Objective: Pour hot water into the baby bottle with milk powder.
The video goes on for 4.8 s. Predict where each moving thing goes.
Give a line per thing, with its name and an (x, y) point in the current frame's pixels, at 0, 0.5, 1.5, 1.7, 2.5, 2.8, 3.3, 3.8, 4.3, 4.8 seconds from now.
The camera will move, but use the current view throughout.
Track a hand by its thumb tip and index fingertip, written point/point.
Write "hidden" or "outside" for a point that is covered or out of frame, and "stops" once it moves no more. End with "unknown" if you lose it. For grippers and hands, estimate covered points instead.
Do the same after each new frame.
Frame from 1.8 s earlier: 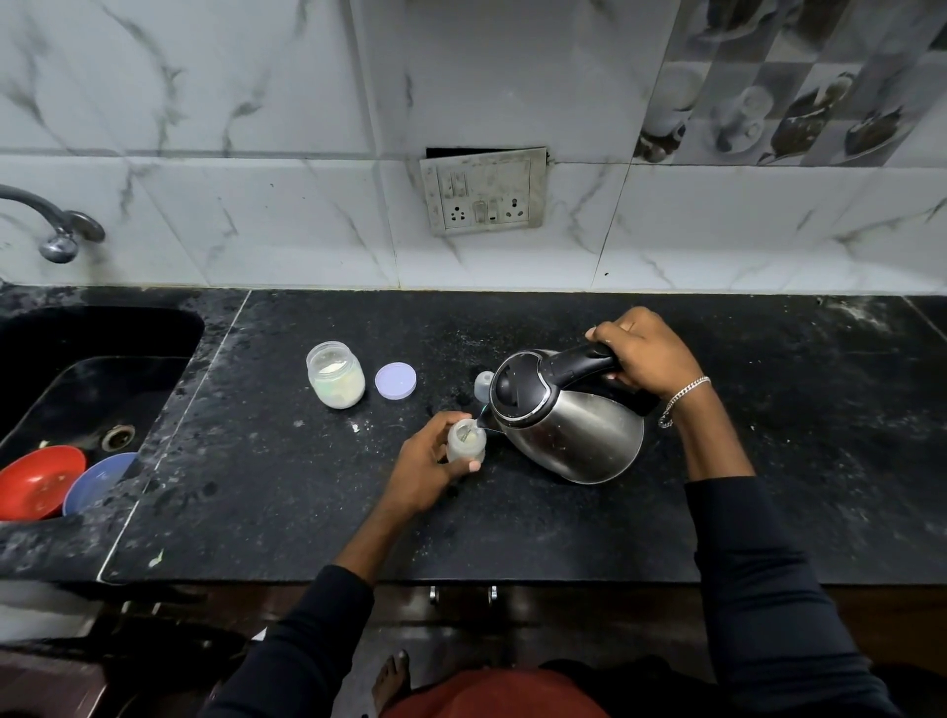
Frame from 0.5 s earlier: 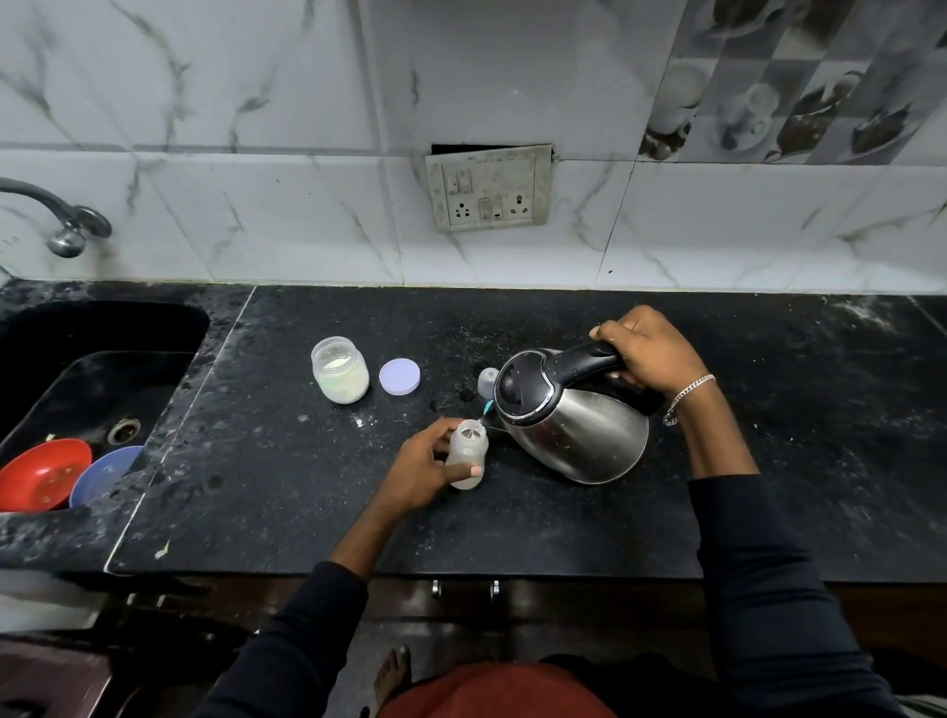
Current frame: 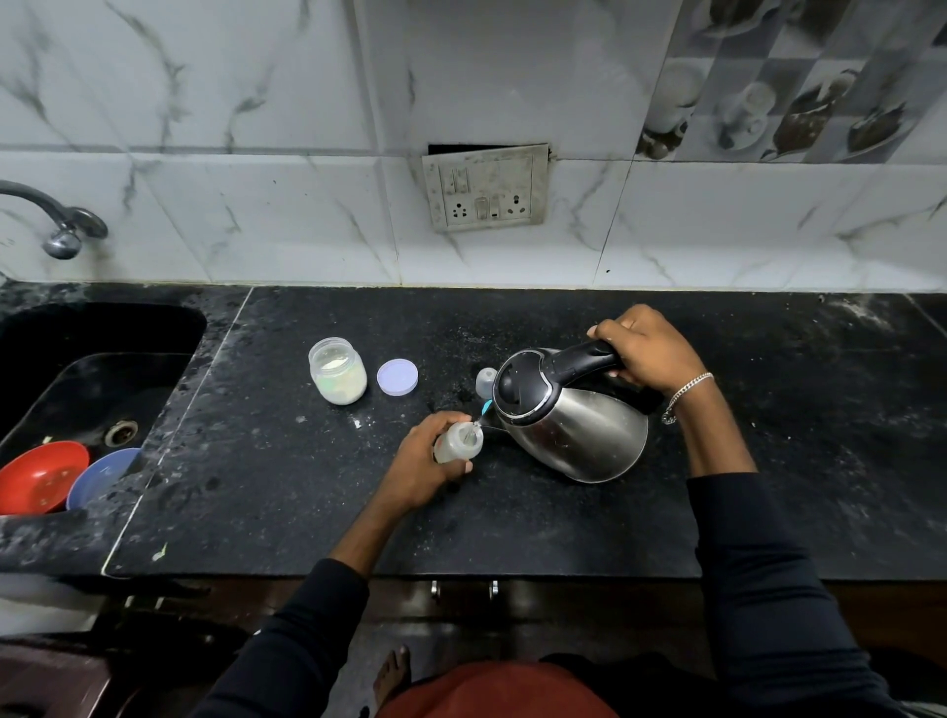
steel electric kettle: (573, 417) (571, 420) (572, 424) (573, 425) (571, 424) (572, 423) (572, 421) (570, 422) (574, 400) (584, 366)
translucent baby bottle: (457, 443) (468, 458) (466, 461) (462, 460) (468, 452) (463, 449) (469, 451) (473, 448) (473, 433) (468, 419)
left hand: (471, 466)/(468, 421) (482, 470)/(477, 429) (478, 472)/(477, 433) (478, 472)/(475, 433) (470, 472)/(475, 428) (475, 471)/(483, 425) (475, 469)/(474, 429) (484, 462)/(480, 423) (479, 450)/(475, 407) (473, 436)/(471, 397)
right hand: (592, 327)/(613, 365) (588, 330)/(609, 368) (589, 334)/(610, 369) (589, 334)/(607, 371) (589, 332)/(611, 372) (591, 332)/(612, 369) (590, 332)/(610, 370) (598, 335)/(620, 378) (639, 333)/(636, 365) (664, 344)/(648, 362)

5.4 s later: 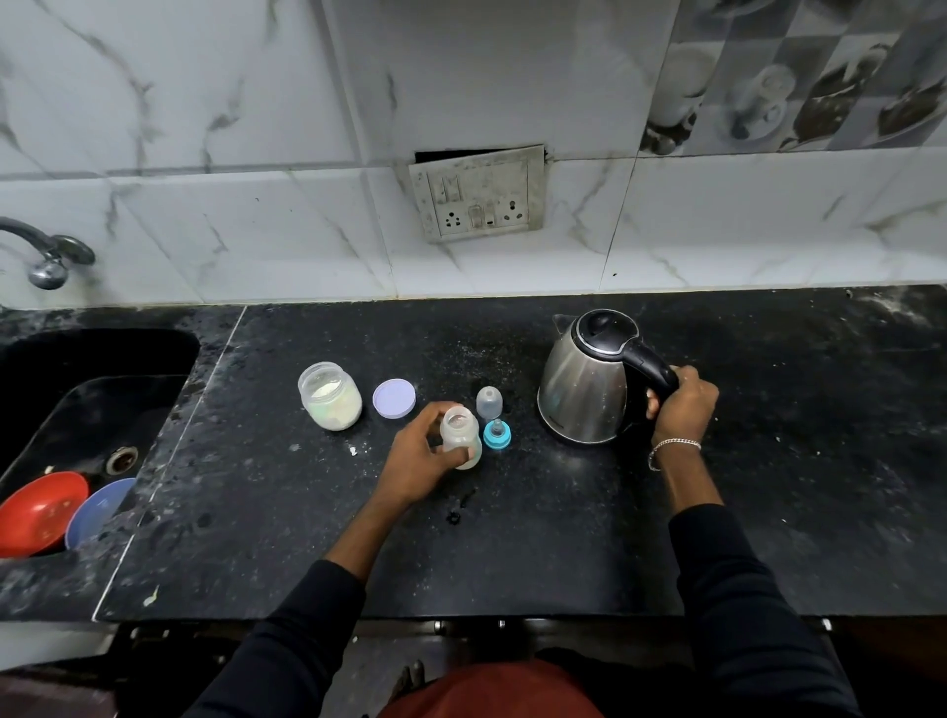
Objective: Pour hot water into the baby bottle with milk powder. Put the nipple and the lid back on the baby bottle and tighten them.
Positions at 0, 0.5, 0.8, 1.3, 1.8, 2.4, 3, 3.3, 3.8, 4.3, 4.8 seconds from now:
translucent baby bottle: (460, 437) (462, 434) (447, 442) (425, 448) (414, 446) (421, 453) (417, 460) stops
bottle nipple with blue collar: (497, 432) (497, 432) (497, 432) (492, 428) (462, 406) (433, 425) stops
left hand: (465, 455)/(462, 414) (469, 452)/(463, 411) (456, 458)/(450, 421) (438, 464)/(431, 426) (427, 463)/(420, 422) (443, 466)/(432, 423) (434, 467)/(431, 427) (431, 468)/(431, 427) (435, 470)/(431, 431) stops
right hand: (674, 374)/(655, 385) (706, 351)/(688, 358) (573, 349)/(585, 333) (474, 443)/(506, 422) (454, 424)/(463, 405) (444, 443)/(425, 407) (441, 442)/(417, 410) (434, 445)/(424, 416) (424, 451)/(407, 410) (431, 447)/(418, 414) (433, 451)/(423, 419)

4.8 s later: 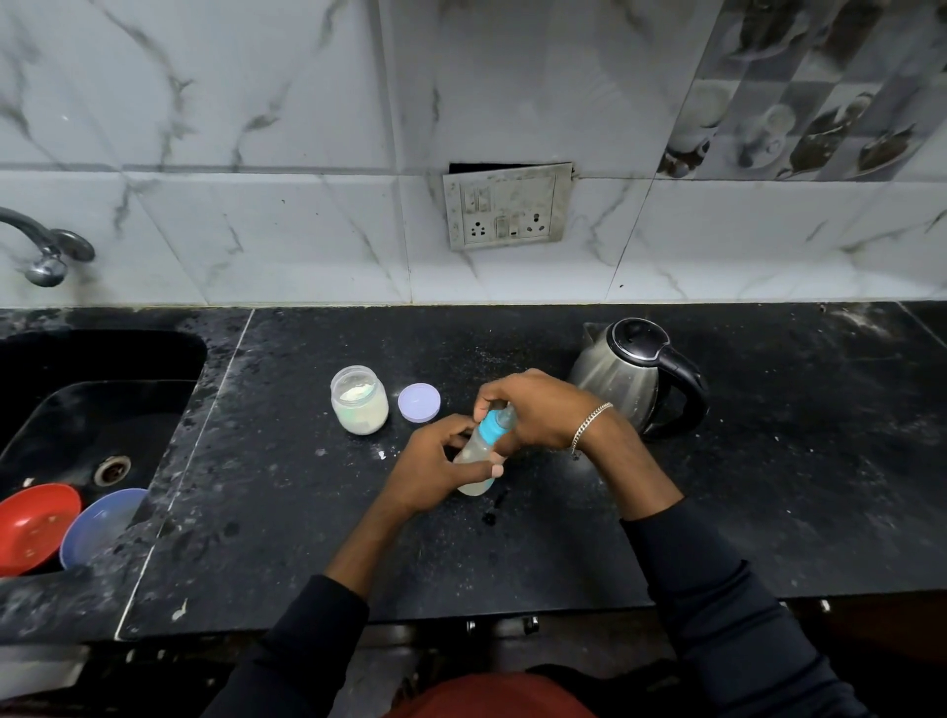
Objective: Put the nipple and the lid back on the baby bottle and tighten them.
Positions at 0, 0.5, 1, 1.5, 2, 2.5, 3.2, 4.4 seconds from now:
bottle nipple with blue collar: (496, 425) (496, 423) (491, 424) (496, 426) (493, 416) (489, 411) (499, 426) (470, 426)
clear bottle cap: hidden hidden (514, 410) (517, 406) (519, 402) hidden hidden (490, 390)
left hand: (500, 468)/(490, 434) (498, 465)/(486, 427) (495, 467)/(482, 428) (503, 469)/(488, 427) (497, 455)/(487, 415) (499, 447)/(483, 404) (505, 469)/(494, 428) (482, 458)/(467, 425)
right hand: (496, 451)/(483, 420) (484, 442)/(476, 413) (484, 439)/(472, 404) (498, 444)/(484, 414) (495, 445)/(482, 399) (481, 432)/(492, 405) (479, 440)/(476, 407) (491, 405)/(497, 371)

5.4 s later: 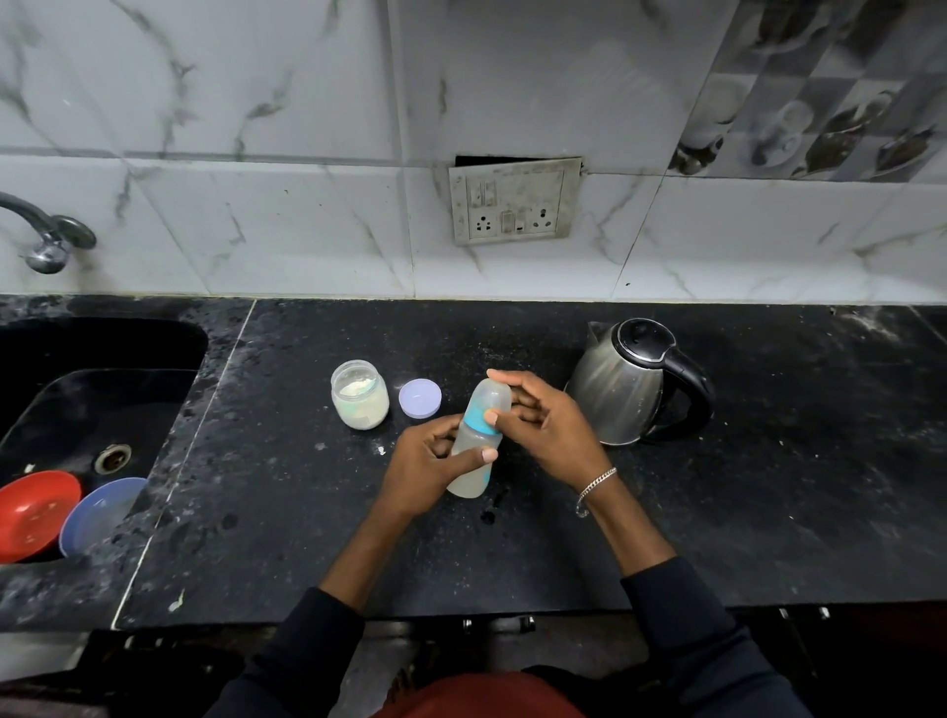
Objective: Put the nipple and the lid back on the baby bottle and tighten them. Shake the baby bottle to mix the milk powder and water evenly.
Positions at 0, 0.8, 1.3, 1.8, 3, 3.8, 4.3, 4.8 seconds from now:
translucent baby bottle: (472, 462) (491, 445) (488, 448) (493, 435) (485, 455) (489, 452) (507, 439) (506, 412)
bottle nipple with blue collar: (482, 417) (500, 403) (495, 406) (512, 397) (503, 410) (510, 409) (537, 393) (542, 374)
clear bottle cap: (490, 398) (505, 380) (500, 384) (520, 378) (511, 393) (517, 393) (549, 375) (557, 357)
left hand: (490, 451)/(485, 420) (502, 459)/(490, 414) (498, 468)/(483, 424) (477, 509)/(448, 432) (468, 513)/(441, 444) stops
right hand: (492, 417)/(492, 374) (488, 415)/(503, 356) (469, 441)/(500, 357) (475, 425)/(516, 359) (487, 424)/(514, 384) (490, 423)/(522, 380) (518, 413)/(564, 358) (505, 403)/(553, 344)

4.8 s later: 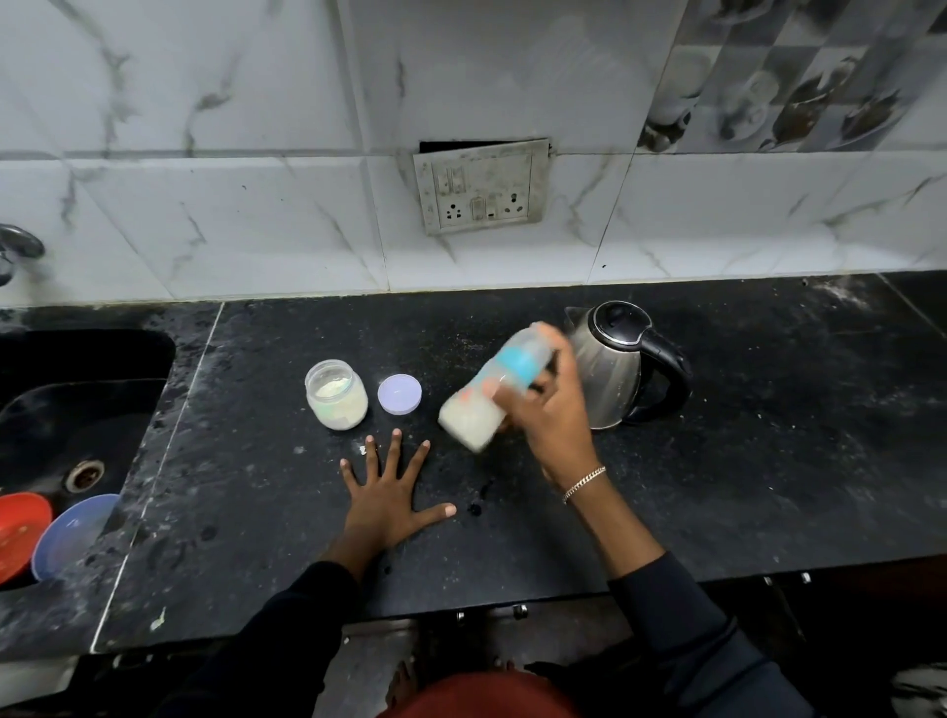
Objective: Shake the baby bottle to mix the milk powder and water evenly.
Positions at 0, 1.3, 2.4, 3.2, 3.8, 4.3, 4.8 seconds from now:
translucent baby bottle: (482, 406) (458, 443) (484, 419) (494, 405) (489, 431) (498, 420) (510, 403)
bottle nipple with blue collar: (516, 364) (479, 391) (509, 381) (536, 374) (515, 382) (532, 379) (545, 367)
clear bottle cap: (531, 346) (490, 370) (523, 359) (553, 362) (526, 363) (545, 363) (561, 352)
right hand: (481, 397)/(527, 333) (457, 421)/(493, 352) (475, 418)/(517, 339) (502, 388)/(536, 349) (495, 394)/(522, 349) (504, 394)/(535, 353) (515, 382)/(545, 345)

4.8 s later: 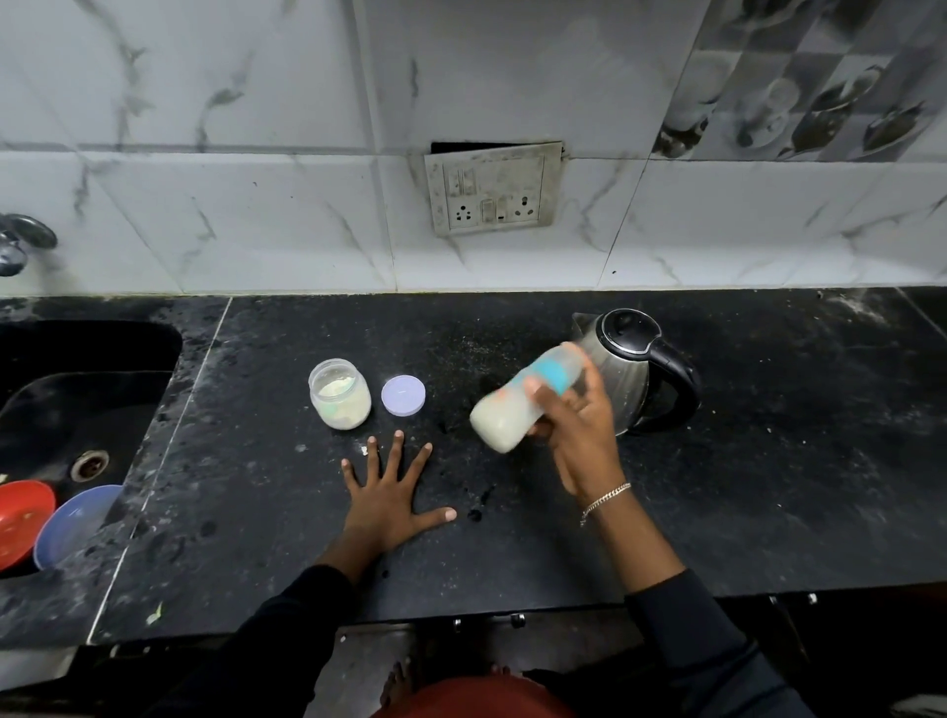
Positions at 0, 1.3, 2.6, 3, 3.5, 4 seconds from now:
translucent baby bottle: (513, 410) (476, 461) (500, 406) (478, 446) (472, 471) (475, 453)
bottle nipple with blue collar: (550, 375) (496, 410) (544, 383) (505, 401) (493, 418) (501, 407)
clear bottle cap: (567, 360) (505, 389) (563, 372) (517, 383) (502, 397) (513, 386)
right hand: (519, 389)/(551, 352) (481, 422)/(509, 367) (505, 391)/(543, 359) (482, 411)/(513, 368) (475, 432)/(501, 379) (481, 421)/(512, 367)

